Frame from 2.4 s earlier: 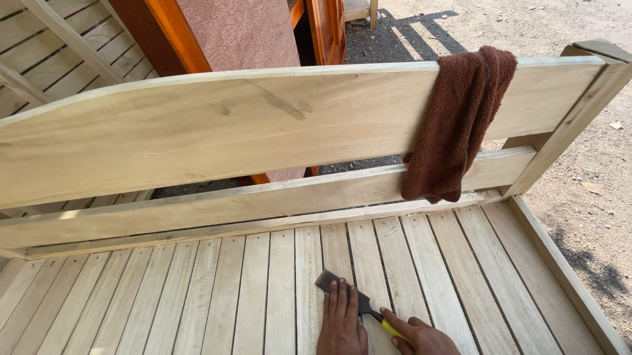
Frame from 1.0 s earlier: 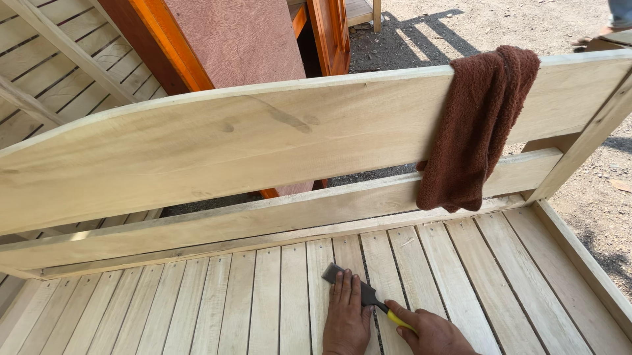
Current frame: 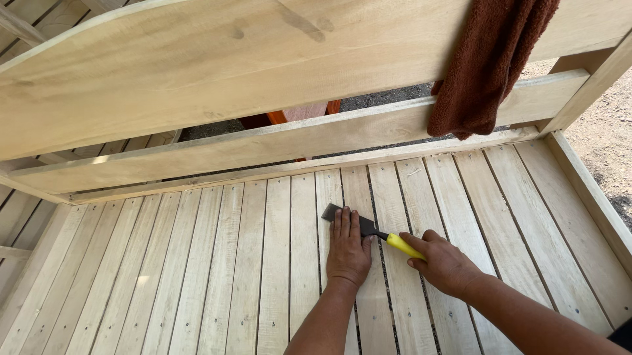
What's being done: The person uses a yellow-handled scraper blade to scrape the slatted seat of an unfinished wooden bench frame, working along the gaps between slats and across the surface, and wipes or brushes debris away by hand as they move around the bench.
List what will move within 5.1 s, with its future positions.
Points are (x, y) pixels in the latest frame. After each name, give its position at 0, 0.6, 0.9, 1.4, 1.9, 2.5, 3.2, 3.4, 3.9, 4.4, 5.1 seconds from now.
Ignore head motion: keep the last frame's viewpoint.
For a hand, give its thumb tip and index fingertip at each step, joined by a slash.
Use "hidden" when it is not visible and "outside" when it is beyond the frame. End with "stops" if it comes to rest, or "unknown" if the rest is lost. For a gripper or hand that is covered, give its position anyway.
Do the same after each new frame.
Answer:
yellow-handled scraper blade: (377, 233) (378, 230) (379, 208) (377, 211) (386, 217) (382, 212) (389, 206) (389, 209) (387, 212) (385, 212) (380, 201)
left hand: (372, 233)/(354, 210) (374, 232)/(353, 209) (375, 211)/(353, 193) (371, 217)/(352, 197) (376, 224)/(359, 204) (371, 219)/(355, 199) (378, 221)/(359, 198) (377, 222)/(358, 199) (377, 226)/(356, 204) (372, 222)/(355, 200) (365, 203)/(350, 185)
right hand: (410, 263)/(405, 234) (405, 248)/(398, 225) (403, 220)/(396, 202) (398, 225)/(389, 205) (407, 227)/(397, 209) (403, 221)/(392, 205) (409, 210)/(396, 195) (409, 213)/(399, 200) (409, 216)/(399, 202) (407, 218)/(399, 204) (399, 212)/(394, 198)

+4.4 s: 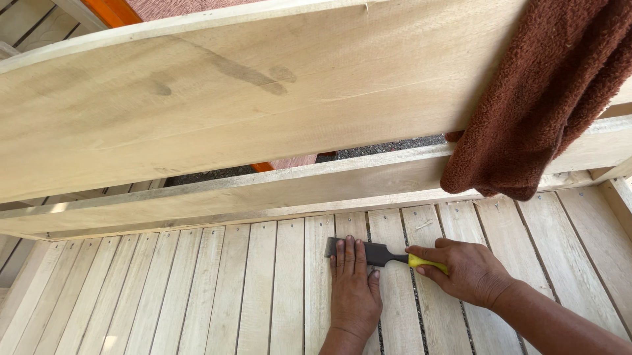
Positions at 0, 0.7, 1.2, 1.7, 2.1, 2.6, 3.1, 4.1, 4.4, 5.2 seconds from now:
yellow-handled scraper blade: (391, 256) (385, 242) (388, 268) (393, 259) (391, 265) (390, 262) (389, 259) (396, 254) (397, 252) (397, 264)
left hand: (375, 267)/(356, 239) (368, 243)/(351, 219) (373, 280)/(350, 251) (376, 266)/(358, 238) (374, 269)/(355, 242) (374, 268)/(354, 240) (373, 263)/(354, 236) (383, 265)/(363, 237) (380, 259)/(361, 231) (383, 271)/(358, 244)
right hand: (416, 269)/(407, 247) (406, 261)/(401, 239) (413, 279)/(404, 259) (418, 276)/(412, 254) (416, 281)/(410, 260) (414, 279)/(409, 259) (413, 276)/(408, 255) (441, 275)/(431, 247) (439, 275)/(431, 247) (445, 284)/(427, 257)

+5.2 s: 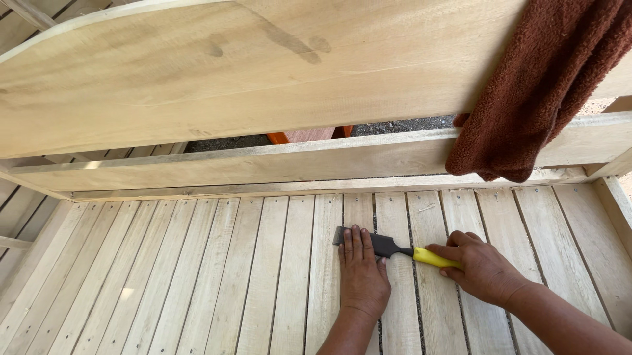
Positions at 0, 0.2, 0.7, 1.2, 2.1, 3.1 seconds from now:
yellow-handled scraper blade: (398, 248) (400, 256) (395, 255) (391, 246) (397, 248) (372, 268)
left hand: (383, 254)/(362, 228) (384, 263)/(364, 235) (378, 254)/(362, 228) (375, 238)/(361, 215) (376, 249)/(357, 224) (365, 263)/(346, 241)
right hand: (442, 270)/(426, 244) (443, 277)/(429, 251) (432, 289)/(424, 260) (422, 280)/(419, 251) (428, 270)/(419, 242) (387, 307)/(388, 270)

